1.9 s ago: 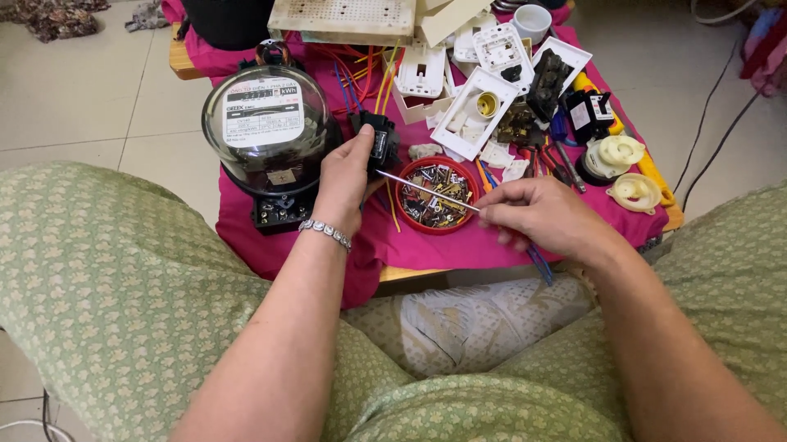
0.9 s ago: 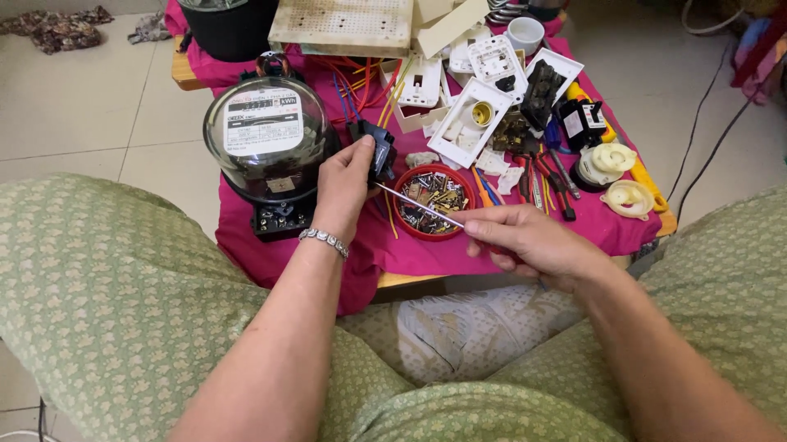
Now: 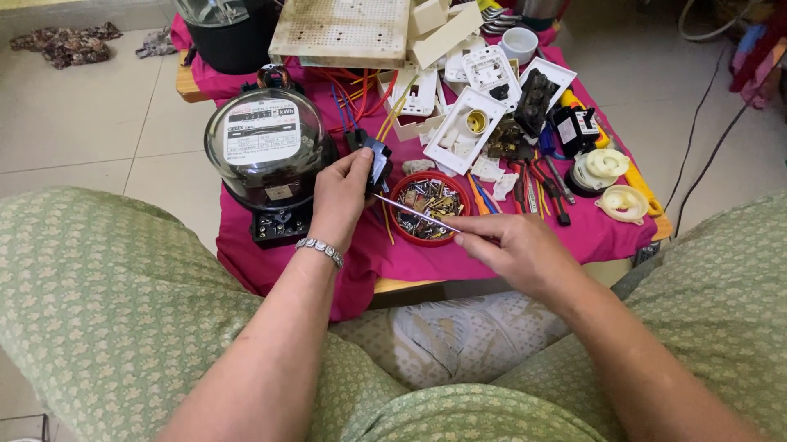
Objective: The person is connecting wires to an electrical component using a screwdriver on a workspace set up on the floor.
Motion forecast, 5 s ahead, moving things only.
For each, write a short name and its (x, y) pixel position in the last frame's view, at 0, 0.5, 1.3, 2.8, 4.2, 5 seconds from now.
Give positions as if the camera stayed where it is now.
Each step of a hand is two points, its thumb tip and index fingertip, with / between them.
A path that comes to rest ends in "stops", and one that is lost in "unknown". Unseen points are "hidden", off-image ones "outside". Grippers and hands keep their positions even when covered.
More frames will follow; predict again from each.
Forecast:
red-handled screwdriver: (455, 230) (462, 230) (463, 223) (465, 223) (437, 220) (543, 185)
black circuit breaker with yellow wires: (375, 163) (373, 167) (373, 167) (379, 165) (393, 168) (373, 163)
short blue wire: hidden hidden hidden hidden (400, 223) (500, 189)
left hand: (370, 152)/(369, 154) (368, 154)/(367, 159) (366, 155)/(366, 161) (373, 155)/(373, 159) (369, 151)/(391, 171) (348, 142)/(361, 156)
right hand: (463, 244)/(448, 227) (481, 249)/(467, 238) (477, 248)/(468, 228) (473, 253)/(468, 223) (416, 242)/(419, 250) (512, 211)/(525, 214)

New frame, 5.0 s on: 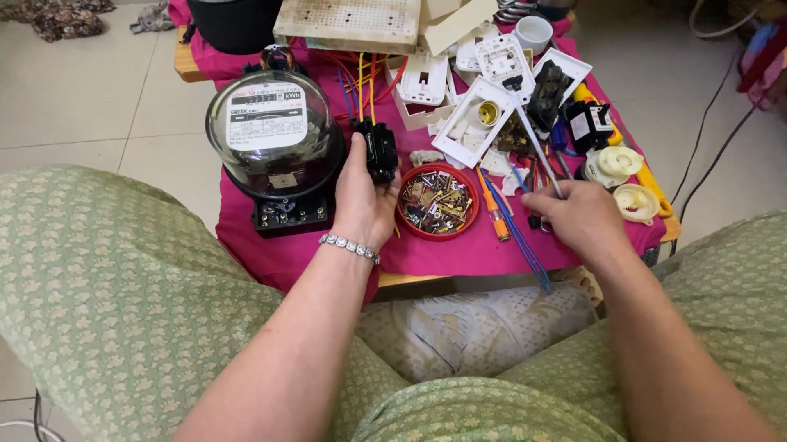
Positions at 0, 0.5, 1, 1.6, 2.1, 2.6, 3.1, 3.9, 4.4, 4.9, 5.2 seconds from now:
red-handled screwdriver: (552, 179) (525, 192) (460, 201) (462, 202) (458, 209) (453, 213) (452, 215) stops
black circuit breaker with yellow wires: (380, 151) (381, 149) (380, 132) (386, 134) (390, 132) (390, 128) stops
left hand: (356, 129)/(367, 144) (358, 132)/(371, 145) (353, 120)/(363, 139) (361, 131)/(369, 132) (361, 127)/(367, 123) stops
right hand: (520, 205)/(533, 208) (518, 212)/(521, 181) (492, 234)/(475, 204) (488, 226)/(470, 202) (472, 236)/(462, 205) (461, 237)/(464, 221) (461, 228)/(460, 218) (469, 210)/(460, 217) (472, 212)/(453, 221) (463, 218)/(450, 221) (455, 230)/(454, 221)

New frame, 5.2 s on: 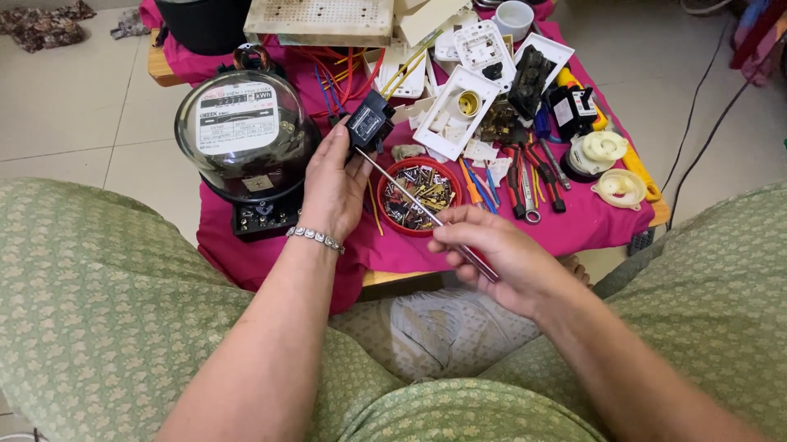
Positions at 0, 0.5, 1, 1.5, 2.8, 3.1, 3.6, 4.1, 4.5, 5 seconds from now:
left hand: (339, 123)/(347, 117) (339, 122)/(349, 116) (341, 123)/(349, 115) (345, 125)/(353, 117) (344, 121)/(353, 113) (345, 121)/(354, 114) (348, 120)/(359, 114) (344, 119)/(354, 130) (340, 120)/(356, 138) (354, 120)/(363, 133)
right hand: (437, 228)/(438, 218) (444, 207)/(439, 215) (446, 211)/(430, 208) (438, 227)/(433, 214) (438, 218)/(425, 212) (444, 211)/(423, 211) (446, 213)/(423, 207) (457, 219)/(445, 205) (460, 225)/(449, 213) (460, 222)/(447, 214)

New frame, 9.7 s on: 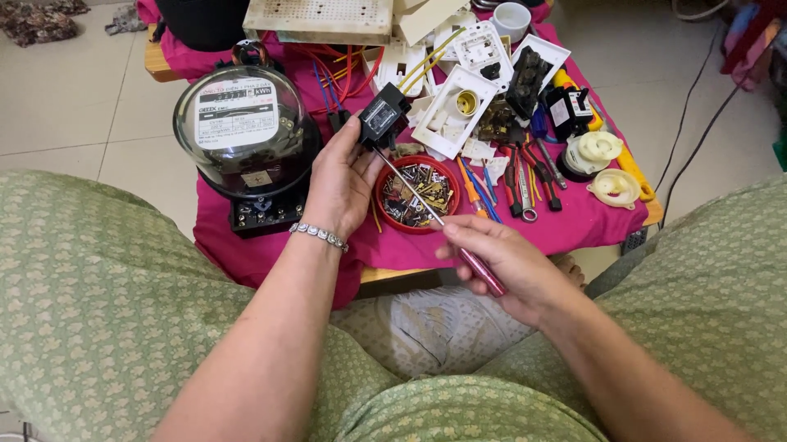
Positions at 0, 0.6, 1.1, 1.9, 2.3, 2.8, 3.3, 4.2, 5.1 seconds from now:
red-handled screwdriver: (440, 221) (441, 216) (444, 216) (443, 220) (437, 217) (472, 205) (508, 191) (488, 196) (467, 186)
black circuit breaker with yellow wires: (384, 115) (382, 111) (383, 112) (385, 115) (377, 111) (367, 124) (413, 184) (454, 143) (379, 100)
left hand: (356, 117)/(362, 116) (354, 116)/(359, 113) (354, 115)/(360, 112) (357, 116)/(365, 111) (348, 111)/(356, 114) (334, 118)/(348, 128) (401, 151)/(395, 169) (425, 125)/(429, 142) (362, 115)/(374, 130)
right hand: (450, 225)/(439, 225) (456, 219)/(447, 218) (463, 214)/(450, 225) (458, 214)/(439, 212) (452, 209)/(430, 224) (474, 195)/(467, 201) (484, 194)/(485, 183) (471, 200)/(470, 201) (471, 201)/(468, 184)

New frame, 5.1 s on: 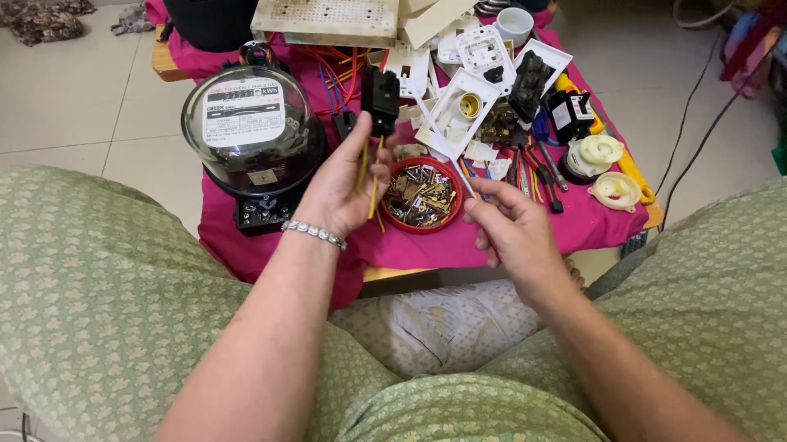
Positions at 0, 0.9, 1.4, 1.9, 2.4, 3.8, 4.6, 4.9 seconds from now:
red-handled screwdriver: (467, 187) (451, 199) (461, 195) (457, 208) (457, 217) (452, 208) (459, 212) (455, 220)
black circuit breaker with yellow wires: (380, 101) (377, 109) (385, 119) (387, 117) (387, 118) (381, 124) (396, 133) (392, 125)
left hand: (364, 115)/(375, 131) (351, 117)/(360, 141) (365, 131)/(363, 127) (366, 132)/(364, 124) (373, 135)/(366, 120) (360, 127)/(365, 150) (378, 147)/(373, 143) (372, 138)/(367, 134)
right hand: (471, 202)/(468, 185) (466, 223)/(458, 202) (477, 223)/(468, 200) (477, 207)/(464, 206) (477, 212)/(457, 215) (472, 215)/(460, 210) (478, 219)/(468, 212) (470, 223)/(445, 224)

